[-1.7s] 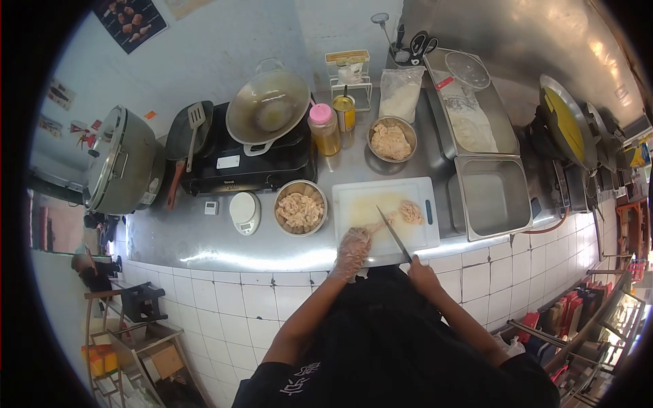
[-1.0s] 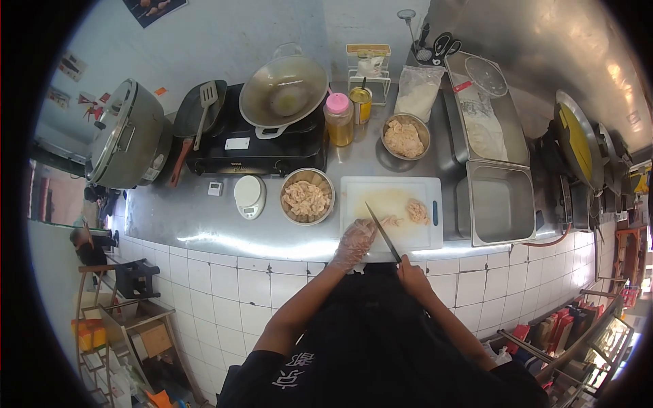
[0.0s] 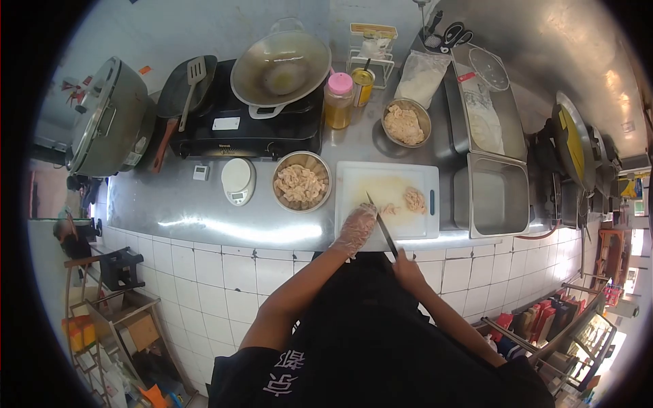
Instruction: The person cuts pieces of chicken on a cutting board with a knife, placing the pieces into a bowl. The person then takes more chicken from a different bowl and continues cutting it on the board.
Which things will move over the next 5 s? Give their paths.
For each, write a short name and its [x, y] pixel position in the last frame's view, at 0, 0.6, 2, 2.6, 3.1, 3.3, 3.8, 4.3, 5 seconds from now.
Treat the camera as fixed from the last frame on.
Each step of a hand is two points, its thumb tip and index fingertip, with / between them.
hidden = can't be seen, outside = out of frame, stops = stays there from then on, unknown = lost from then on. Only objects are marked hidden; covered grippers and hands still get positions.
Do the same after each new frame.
kitchen knife: [384, 228] [377, 212] [419, 210] [388, 219] [376, 223] [367, 197] [366, 194] [397, 212] [434, 211]
raw chicken piece: [375, 209] [372, 209] [393, 215] [372, 219] [378, 218] [378, 215] [375, 218] [369, 221] [414, 203]
left hand: [371, 221]/[375, 218] [376, 215]/[373, 211] [392, 212]/[389, 213] [358, 232]/[357, 223] [371, 227]/[376, 222] [370, 225]/[374, 219] [373, 229]/[377, 222] [367, 229]/[365, 221] [410, 214]/[408, 199]
right hand: [395, 264]/[401, 253] [388, 244]/[394, 237] [425, 244]/[428, 242] [399, 252]/[403, 249] [383, 256]/[390, 249] [374, 230]/[381, 221] [373, 232]/[379, 223] [400, 245]/[406, 239] [435, 244]/[437, 241]

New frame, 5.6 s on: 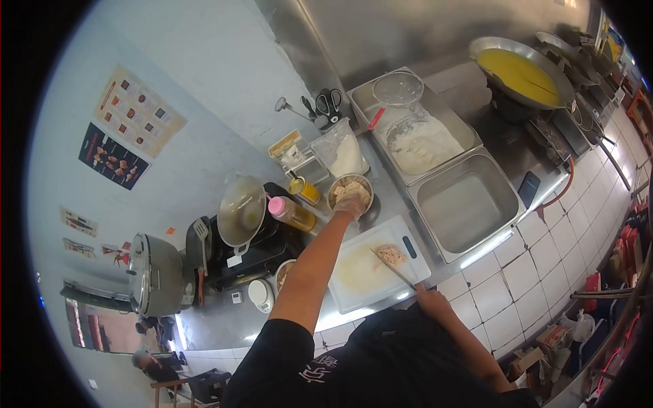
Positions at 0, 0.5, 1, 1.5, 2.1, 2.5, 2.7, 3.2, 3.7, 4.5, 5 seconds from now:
kitchen knife: [400, 274] [397, 274] [387, 278] [375, 275] [374, 277] [378, 290] [380, 289] [356, 271] [390, 262] [391, 284] [395, 286]
raw chicken strip: hidden [345, 199] [363, 279] [363, 276] [353, 283] [362, 277] [366, 276] [359, 278] [371, 266] hidden hidden
left hand: [363, 202]/[357, 202] [350, 199]/[353, 203] [351, 286]/[344, 282] [362, 280]/[360, 283] [332, 304]/[331, 309] [358, 287]/[358, 281] [363, 289]/[363, 277] [358, 287]/[358, 279] [366, 274]/[365, 265] [363, 196]/[361, 195] [363, 198]/[361, 199]
right hand: [418, 294]/[420, 288] [417, 294]/[419, 287] [408, 299]/[411, 295] [393, 296]/[399, 293] [391, 298]/[397, 294] [398, 312]/[402, 306] [397, 313]/[401, 304] [375, 293]/[378, 284] [401, 291]/[405, 286] [410, 304]/[413, 297] [414, 308]/[418, 301]

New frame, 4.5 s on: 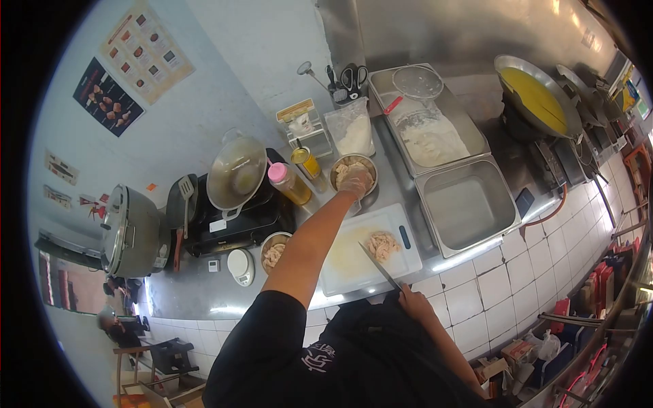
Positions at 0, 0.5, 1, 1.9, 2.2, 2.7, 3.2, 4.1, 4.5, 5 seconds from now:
kitchen knife: [384, 271] [387, 274] [383, 270] [383, 268] [384, 269] [383, 268] [378, 264] [363, 268] [370, 273] [334, 240]
large raw chicken piece: hidden hidden hidden hidden hidden [347, 198] [348, 254] [344, 263] [349, 255] [345, 257]
left hand: [366, 178]/[364, 177] [365, 181]/[362, 181] [345, 171]/[343, 173] [362, 193]/[358, 191] [356, 192]/[352, 190] [347, 205]/[350, 202] [340, 261]/[336, 256] [341, 276]/[339, 276] [349, 266]/[349, 261] [349, 267]/[350, 262]
right hand: [400, 294]/[403, 288] [403, 298]/[408, 292] [399, 293]/[402, 285] [397, 293]/[402, 286] [398, 292]/[401, 286] [398, 293]/[403, 287] [395, 288]/[399, 287] [382, 294]/[387, 290] [388, 301]/[392, 292] [354, 265]/[356, 255]

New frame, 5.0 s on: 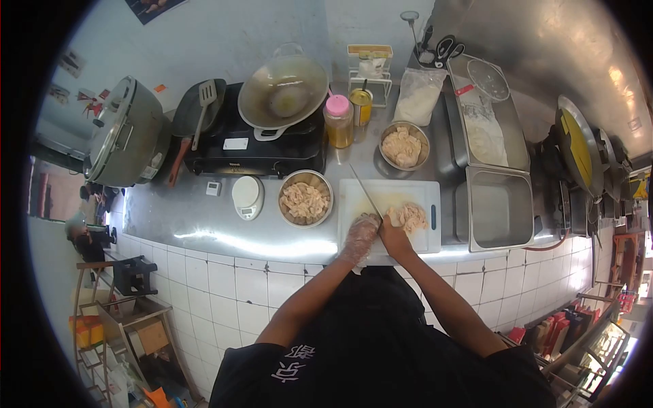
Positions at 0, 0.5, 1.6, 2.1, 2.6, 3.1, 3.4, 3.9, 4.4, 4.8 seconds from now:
kitchen knife: [368, 197] [402, 223] [391, 248] [373, 206] [405, 226] [388, 233] [389, 233] [386, 251] [358, 205] [384, 248]
large raw chicken piece: [375, 218] [363, 228] [381, 229] [376, 229] [368, 232] [374, 231] [367, 233] [374, 228] [365, 229] [373, 230]
left hand: [377, 230]/[379, 225] [362, 236]/[356, 231] [375, 240]/[378, 233] [378, 241]/[382, 230] [371, 235]/[366, 231] [372, 227]/[367, 226] [349, 235]/[347, 227] [372, 237]/[370, 232] [365, 239]/[368, 230] [368, 233]/[359, 231]
right hand: [382, 229]/[386, 220] [407, 256]/[412, 252] [404, 279]/[409, 275] [382, 239]/[388, 231] [411, 258]/[416, 255] [399, 264]/[404, 259] [399, 264]/[404, 258] [399, 282]/[405, 277] [372, 236]/[378, 226] [399, 277]/[404, 269]

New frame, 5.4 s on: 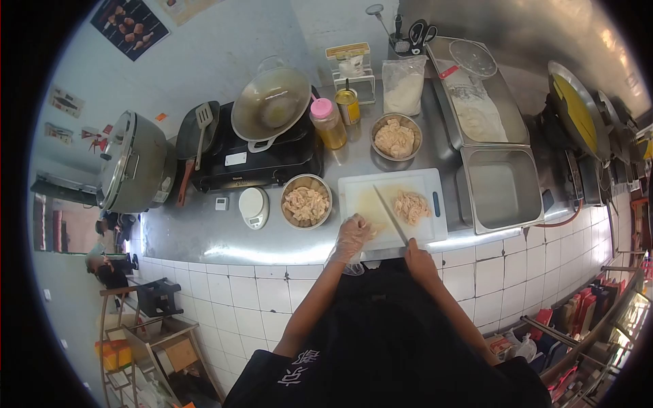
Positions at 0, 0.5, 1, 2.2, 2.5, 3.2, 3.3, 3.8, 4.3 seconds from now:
kitchen knife: [393, 219] [401, 222] [396, 228] [404, 214] [410, 211] [393, 221] [390, 225] [386, 230] [376, 217]
large raw chicken piece: [370, 231] [384, 224] [373, 229] [371, 230] [381, 225] [373, 223] [369, 225] [375, 220] [373, 221]
left hand: [371, 225]/[362, 229] [390, 221]/[380, 223] [358, 235]/[359, 233] [373, 234]/[372, 230] [384, 222]/[383, 218] [346, 226]/[347, 219] [355, 229]/[355, 224] [374, 227]/[375, 220] [372, 225]/[371, 220]
right hand: [408, 250]/[413, 246] [415, 253]/[419, 248] [409, 260]/[415, 255] [414, 246]/[420, 241] [419, 241]/[423, 239] [407, 252]/[411, 247] [406, 256]/[410, 252] [401, 262]/[406, 254] [394, 248]/[399, 241]

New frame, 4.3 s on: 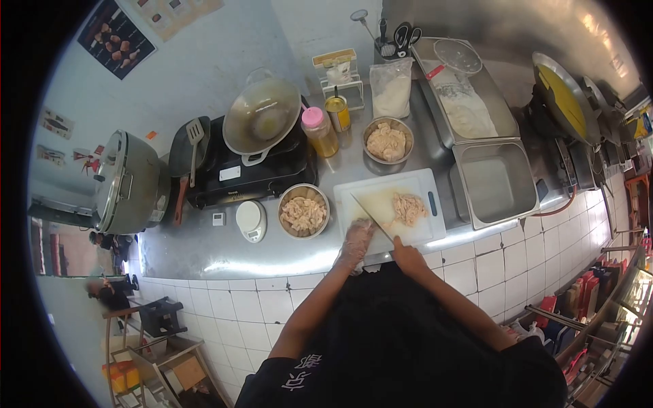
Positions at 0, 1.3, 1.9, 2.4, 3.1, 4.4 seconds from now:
kitchen knife: [374, 221] [411, 241] [408, 239] [412, 234] [390, 229] [413, 217]
raw chicken piece: hidden hidden [390, 124] [380, 224] [365, 235] [393, 231]
left hand: [371, 230]/[370, 224] [386, 138]/[381, 139] [386, 132]/[382, 126] [375, 227]/[368, 229] [353, 241]/[348, 230] [394, 225]/[397, 225]
right hand: [395, 250]/[399, 243] [430, 268]/[431, 262] [429, 263]/[429, 254] [433, 259]/[433, 252] [409, 255]/[412, 251] [423, 252]/[426, 250]

